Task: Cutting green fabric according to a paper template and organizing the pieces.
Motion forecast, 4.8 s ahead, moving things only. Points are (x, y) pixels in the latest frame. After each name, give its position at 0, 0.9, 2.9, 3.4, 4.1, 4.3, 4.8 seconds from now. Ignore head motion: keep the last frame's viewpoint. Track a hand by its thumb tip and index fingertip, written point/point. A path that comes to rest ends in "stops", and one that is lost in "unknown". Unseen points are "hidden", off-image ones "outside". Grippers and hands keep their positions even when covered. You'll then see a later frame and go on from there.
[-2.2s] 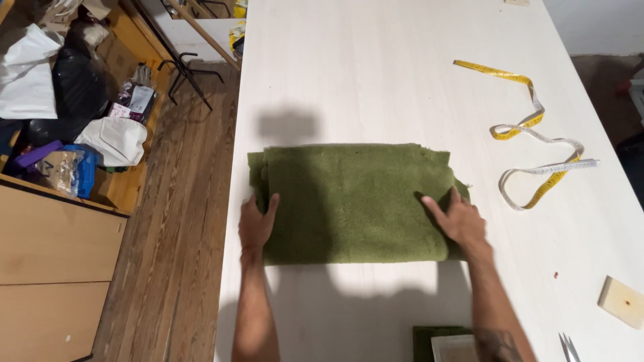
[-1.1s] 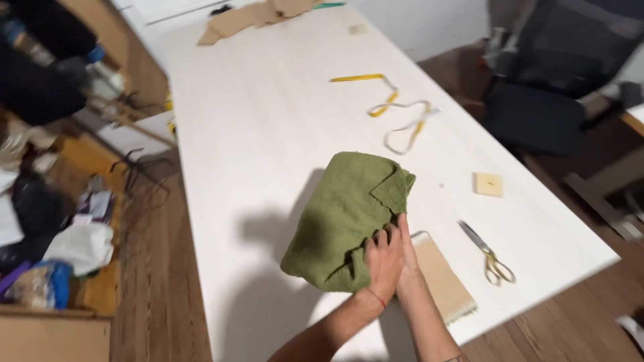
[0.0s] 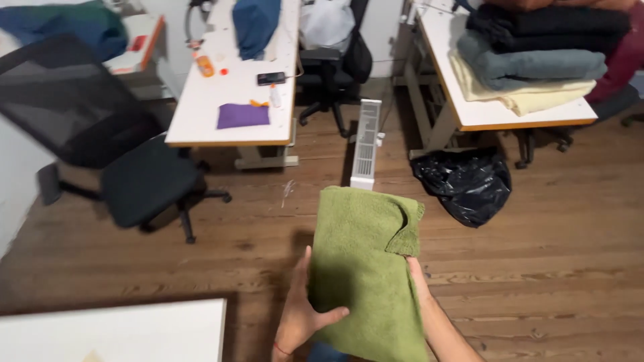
large folded green fabric: (367, 271) (447, 75) (446, 62) outside outside (322, 8) outside
white plastic bag: (327, 22) (327, 22) (320, 4) outside outside outside outside
left hand: (347, 314)/(304, 248) (442, 82)/(441, 43) outside outside outside outside outside
right hand: (404, 252)/(374, 264) (453, 96)/(454, 99) (480, 56)/(478, 46) outside outside (328, 3)/outside outside

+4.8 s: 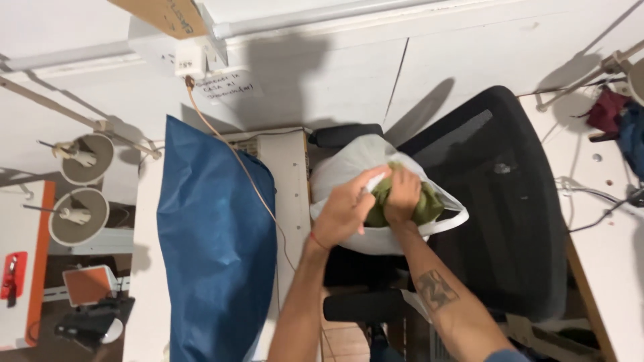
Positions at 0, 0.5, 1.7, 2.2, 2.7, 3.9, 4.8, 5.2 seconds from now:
large folded green fabric: (415, 201) (409, 200) (402, 217) (402, 217) (402, 217) (402, 217) hidden hidden
white plastic bag: (362, 186) (359, 174) (358, 202) (358, 202) (358, 202) (358, 202) hidden hidden
left hand: (368, 202)/(387, 173) (349, 223)/(369, 196) (396, 301)/(388, 289) outside outside outside outside outside
right hand: (392, 179)/(401, 164) (373, 185)/(377, 174) outside/(469, 358) outside outside outside outside outside

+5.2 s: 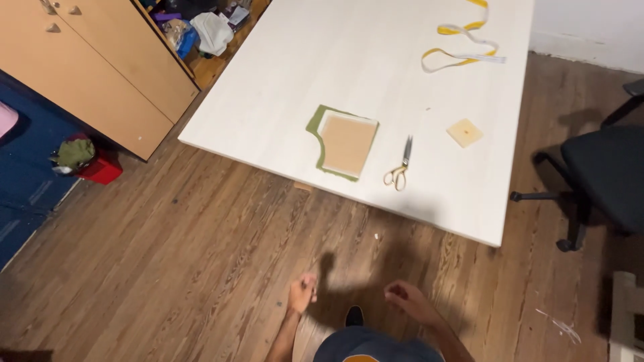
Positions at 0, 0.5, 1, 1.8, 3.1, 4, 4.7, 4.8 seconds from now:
brown paper template: (347, 144) (347, 144) (351, 147) (386, 64) stops
small cut green fabric piece: (317, 127) (317, 127) (321, 152) (321, 163) (325, 161) stops
left hand: (315, 276)/(318, 279) (322, 160)/(316, 155) (323, 160)/(319, 158) (279, 141)/(274, 135) (315, 170)/(303, 150) (297, 138)/(291, 143) (310, 159)/(303, 157) (320, 157)/(315, 155)
right hand: (389, 294)/(387, 293) (374, 139)/(375, 136) (377, 118)/(379, 120) (340, 142)/(340, 130) (344, 152)/(344, 147) (344, 118)/(346, 116) (338, 132)/(345, 124) (336, 133)/(341, 125)

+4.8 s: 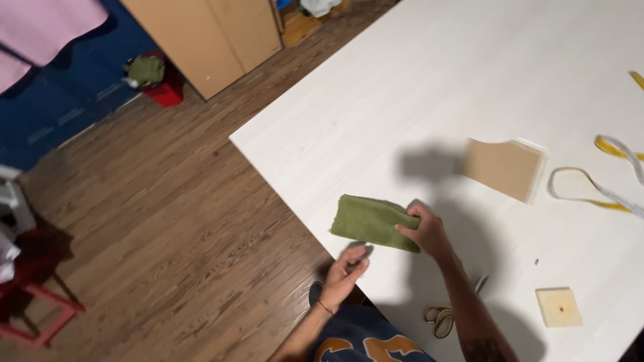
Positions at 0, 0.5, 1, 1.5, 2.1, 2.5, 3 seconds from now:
small cut green fabric piece: (374, 222) (308, 289) outside outside outside outside outside
left hand: (364, 260)/(360, 247) (314, 303)/(316, 290) outside outside outside outside outside
right hand: (397, 229)/(407, 222) (321, 349)/(318, 325) (230, 332)/(219, 336) outside outside outside outside

